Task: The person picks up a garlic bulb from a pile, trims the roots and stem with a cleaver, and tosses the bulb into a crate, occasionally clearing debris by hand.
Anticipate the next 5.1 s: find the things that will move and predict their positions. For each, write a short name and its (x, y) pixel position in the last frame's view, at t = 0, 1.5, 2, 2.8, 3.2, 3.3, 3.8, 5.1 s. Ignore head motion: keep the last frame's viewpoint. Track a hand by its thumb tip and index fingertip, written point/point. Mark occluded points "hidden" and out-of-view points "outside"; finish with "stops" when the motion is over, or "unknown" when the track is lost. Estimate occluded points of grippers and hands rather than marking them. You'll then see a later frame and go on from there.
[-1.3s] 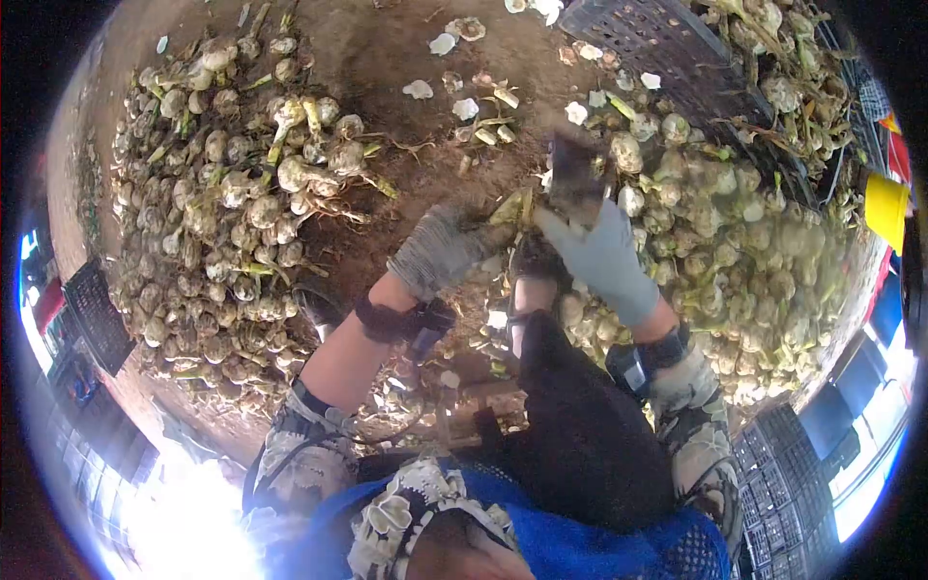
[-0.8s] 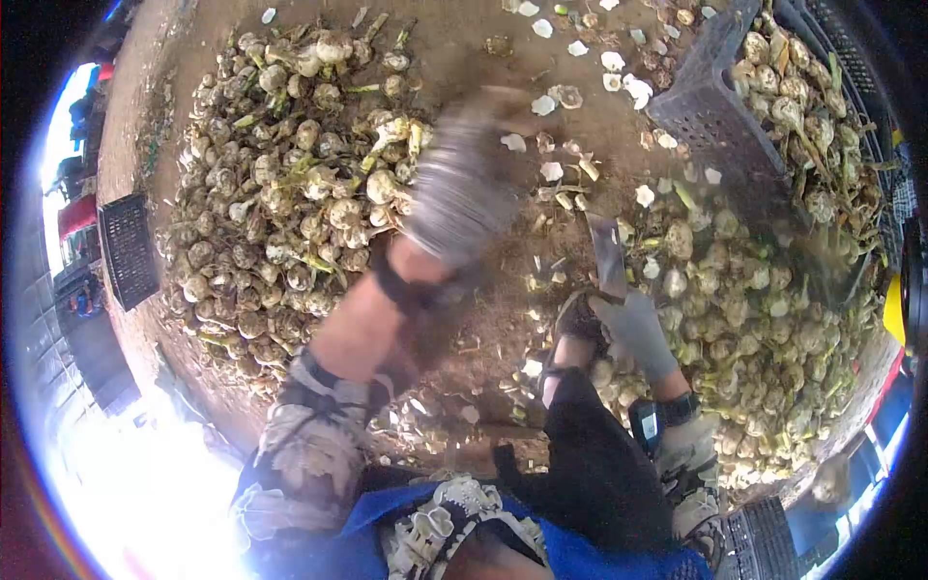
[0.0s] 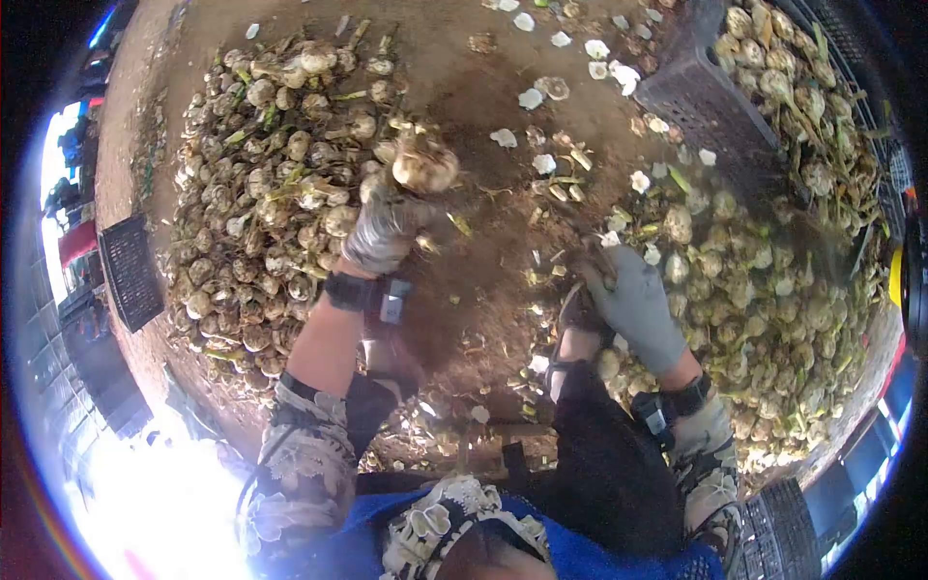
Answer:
steel cleaver: (594, 261) (652, 216) (597, 278) (592, 246) (634, 202) (639, 211) (563, 265) (626, 210)
large pale garlic bulb: (425, 167) (583, 310) (548, 277) hidden hidden hidden hidden hidden
dirty garlic bulb: hidden hidden hidden (375, 144) (558, 241) (565, 261) (532, 261) (548, 295)
left hand: (440, 204)/(427, 146) (593, 349)/(584, 254) (557, 275)/(561, 252) (362, 141)/(365, 123) (500, 274)/(500, 220) (541, 302)/(546, 238) (563, 305)/(565, 253) (563, 305)/(574, 288)
right hand: (589, 271)/(603, 260) (615, 261)/(599, 262) (597, 297)/(604, 287) (592, 297)/(595, 282) (594, 253)/(579, 251) (599, 257)/(587, 253) (584, 295)/(594, 276) (592, 270)/(603, 261)

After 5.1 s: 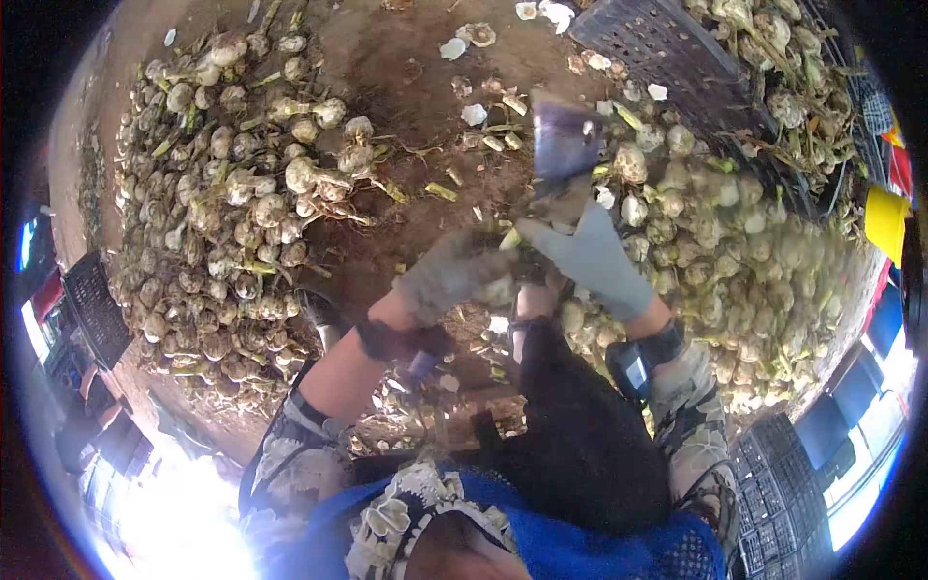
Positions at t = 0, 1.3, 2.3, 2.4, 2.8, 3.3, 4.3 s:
steel cleaver: (564, 152) (472, 226) (551, 200) (544, 172) (580, 162) (515, 217) (489, 206)
large round garlic bulb: (357, 159) (448, 211) (492, 237) (484, 222) (485, 261) (681, 309) hidden
plump tan garlic bulb: (302, 174) (302, 174) (302, 174) (302, 174) (302, 174) (302, 174) (423, 187)
left hand: (504, 265)/(515, 244) (485, 242)/(485, 199) (528, 283)/(504, 194) (527, 288)/(509, 188) (512, 300)/(517, 250) (569, 347)/(593, 256) (420, 203)/(408, 160)
right hand: (530, 224)/(544, 212) (525, 246)/(535, 234) (565, 235)/(566, 216) (538, 237)/(530, 222) (538, 225)/(539, 212) (545, 276)/(549, 267) (518, 235)/(532, 225)

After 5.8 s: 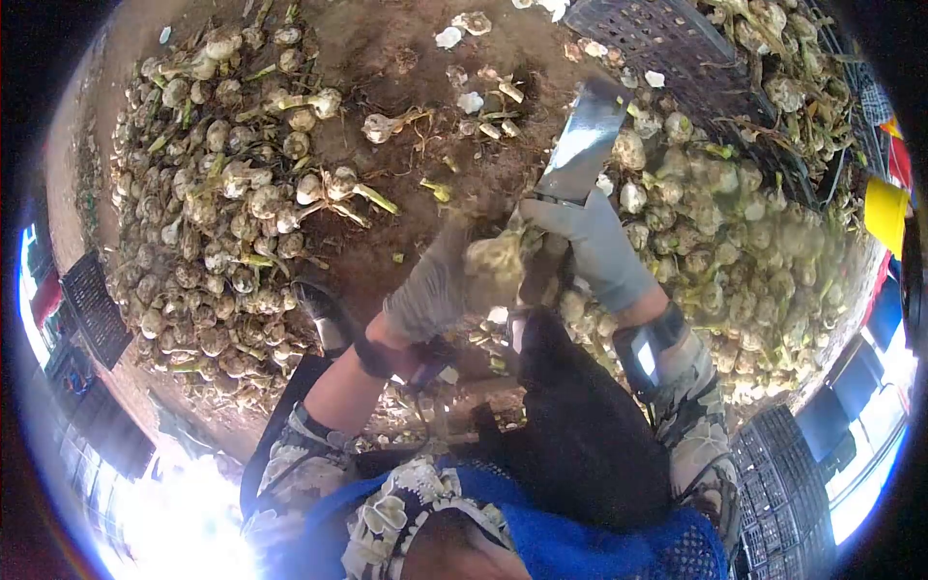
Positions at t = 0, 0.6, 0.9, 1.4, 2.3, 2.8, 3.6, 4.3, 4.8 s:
steel cleaver: (583, 142) (526, 214) (546, 171) (535, 182) (450, 228) (456, 220) (525, 157) (519, 230) (514, 201)
plump tan garlic bulb: (493, 262) (422, 187) (442, 196) hidden hidden hidden hidden hidden hidden
garlic bulb with long green stem: (341, 183) (341, 183) (341, 183) (341, 183) (441, 216) (448, 217) (485, 234) (454, 220) hidden
left hand: (523, 282)/(517, 216) (453, 188)/(450, 163) (429, 172)/(442, 158) (387, 166)/(361, 154) (468, 254)/(474, 213) (466, 235)/(473, 216) (509, 283)/(496, 217) (487, 220)/(491, 194) (331, 179)/(287, 178)
right hand: (529, 211)/(525, 208) (549, 251)/(558, 243) (540, 219)/(550, 214) (532, 235)/(544, 220) (515, 235)/(516, 222) (521, 225)/(523, 213) (511, 214)/(497, 222) (541, 263)/(541, 250) (518, 249)/(527, 238)

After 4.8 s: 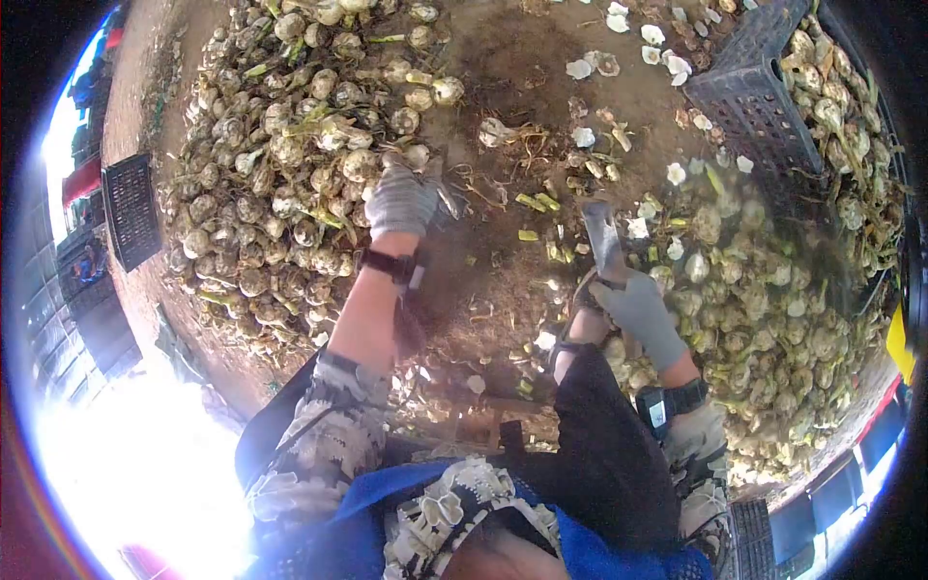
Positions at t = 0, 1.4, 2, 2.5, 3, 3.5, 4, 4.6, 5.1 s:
steel cleaver: (603, 242) (646, 207) (586, 267) (610, 235) (606, 231) (568, 234) (560, 243) (666, 204) (608, 263)
white garlic bulb with stem: (415, 157) (592, 253) (556, 230) hidden hidden hidden hidden hidden hidden
round cream garlic bulb: (448, 90) (448, 90) (448, 90) (448, 90) (500, 136) (572, 210) (577, 223) (589, 273) (557, 242)
left hand: (440, 165)/(393, 149) (611, 305)/(604, 234) (579, 234)/(583, 204) (424, 83)/(430, 72) (446, 99)/(443, 86) (575, 262)/(588, 232) (576, 264)/(598, 254) (603, 290)/(602, 238) (578, 252)/(592, 224)
right hand: (596, 287)/(604, 279) (616, 248)/(601, 246) (604, 298)/(613, 293) (599, 291)/(602, 281) (597, 279)/(607, 269) (612, 267)/(622, 256) (615, 270)/(624, 257) (626, 252)/(610, 252) (611, 283)/(614, 270)

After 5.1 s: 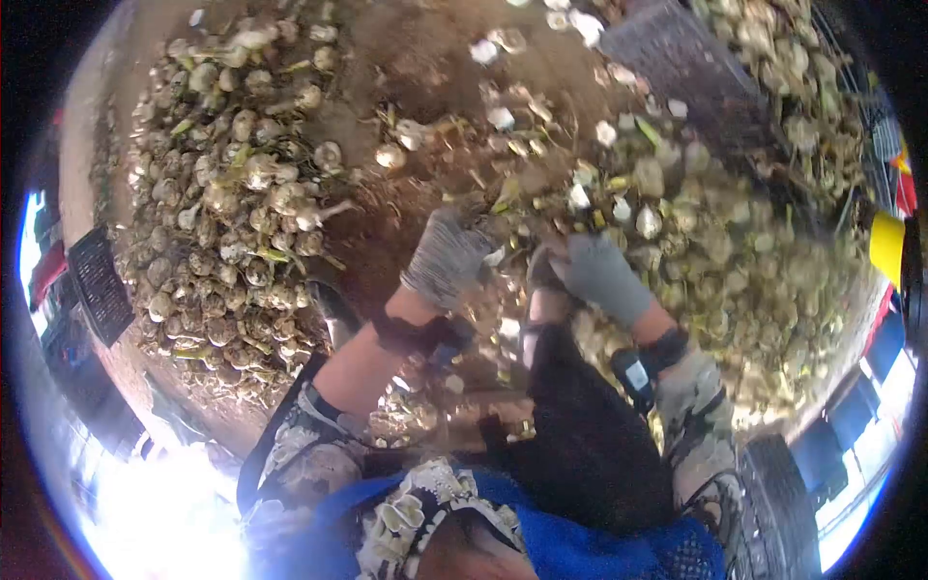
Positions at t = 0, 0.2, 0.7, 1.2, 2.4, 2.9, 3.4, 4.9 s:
steel cleaver: (548, 239) (533, 203) (549, 182) (547, 189) (585, 176) (599, 153) (543, 210) (555, 204)
round cream garlic bulb: (478, 232) (756, 303) hidden hidden hidden hidden hidden hidden
garlic bulb with thin green stem: (325, 59) (325, 59) (330, 80) (337, 105) (501, 199) (506, 256) hidden hidden
garlic bulb with straight pale stalk: hidden hidden hidden (395, 108) (365, 78) stops
left hand: (501, 237)/(513, 205) (588, 313)/(608, 258) (330, 50)/(327, 21) (394, 130)/(383, 98) (545, 238)/(529, 180) (527, 261)/(530, 244) (604, 297)/(612, 215) (415, 160)/(421, 123)
right hand: (555, 258)/(556, 245) (542, 257)/(544, 240) (543, 227)/(560, 220) (543, 229)/(561, 214) (567, 225)/(563, 223) (557, 214)/(561, 208) (558, 284)/(556, 266) (552, 246)/(569, 228)

